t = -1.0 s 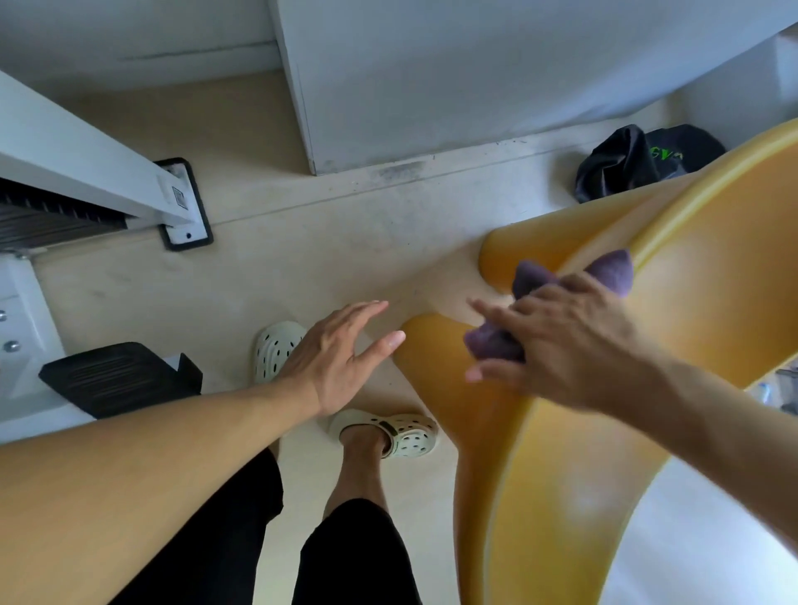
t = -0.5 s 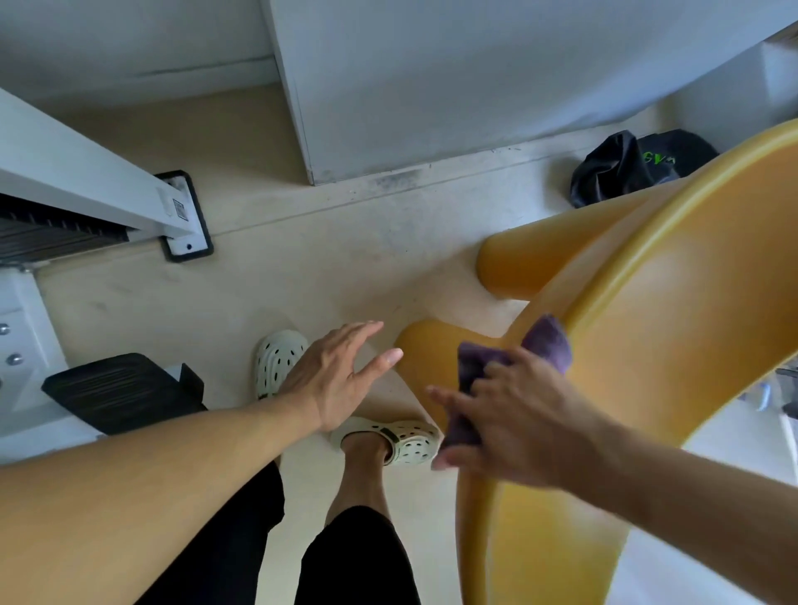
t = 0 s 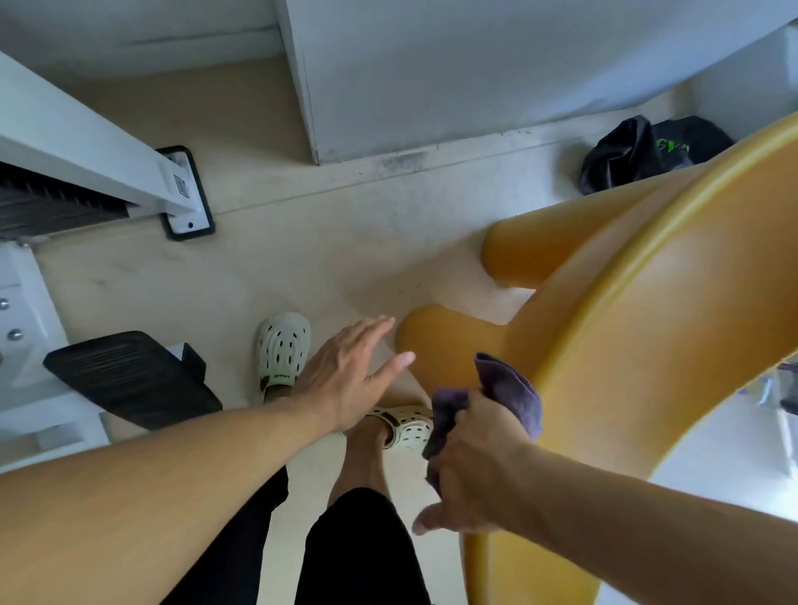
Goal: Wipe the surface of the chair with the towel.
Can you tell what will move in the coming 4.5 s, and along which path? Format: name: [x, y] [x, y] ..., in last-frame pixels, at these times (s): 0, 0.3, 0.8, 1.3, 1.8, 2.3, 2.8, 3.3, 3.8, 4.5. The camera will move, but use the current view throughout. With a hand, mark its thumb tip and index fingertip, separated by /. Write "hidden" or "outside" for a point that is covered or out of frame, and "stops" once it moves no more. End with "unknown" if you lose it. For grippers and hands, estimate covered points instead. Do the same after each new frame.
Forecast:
purple towel: [489, 399] [604, 254] [511, 331] [607, 223] outside [765, 142] [702, 144] [749, 145] [721, 170] [528, 358]
left hand: [407, 352]/[391, 315] [396, 347]/[382, 313] [429, 299]/[418, 275] [498, 278]/[483, 238] [766, 151]/[664, 117] [787, 157]/[676, 97] [772, 173]/[666, 102] [782, 154]/[672, 88] [519, 219]/[451, 171] [399, 419]/[339, 350]
right hand: [425, 525]/[460, 458] [507, 300]/[547, 302] [475, 383]/[499, 380] [546, 266]/[559, 284] [739, 115]/[744, 159] [708, 124]/[716, 160] [665, 168]/[698, 171] [693, 129]/[705, 165] [634, 202]/[678, 222] [431, 460]/[470, 419]

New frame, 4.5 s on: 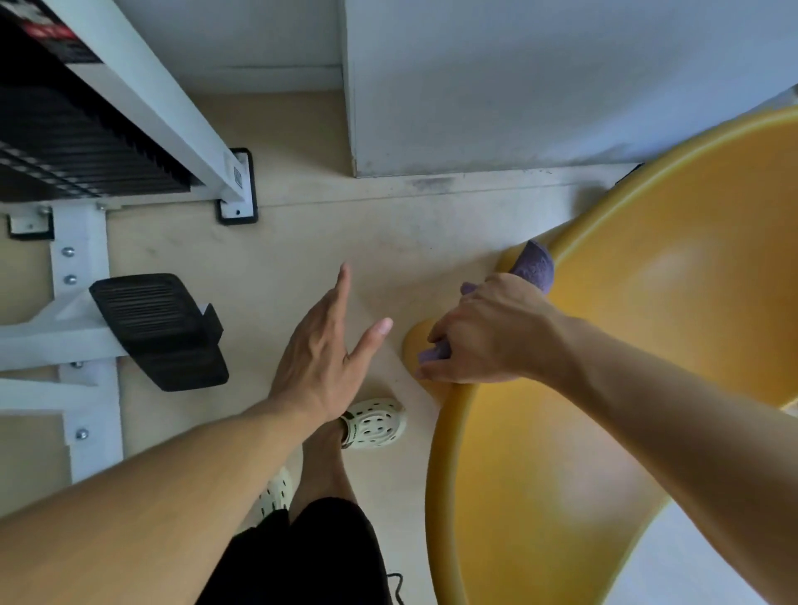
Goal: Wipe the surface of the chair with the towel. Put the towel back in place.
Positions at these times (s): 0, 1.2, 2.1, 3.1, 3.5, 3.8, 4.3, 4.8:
purple towel: [511, 284] outside hidden hidden hidden hidden hidden hidden
left hand: [384, 317]/[342, 259] outside unknown
right hand: [410, 366]/[455, 352] outside unknown

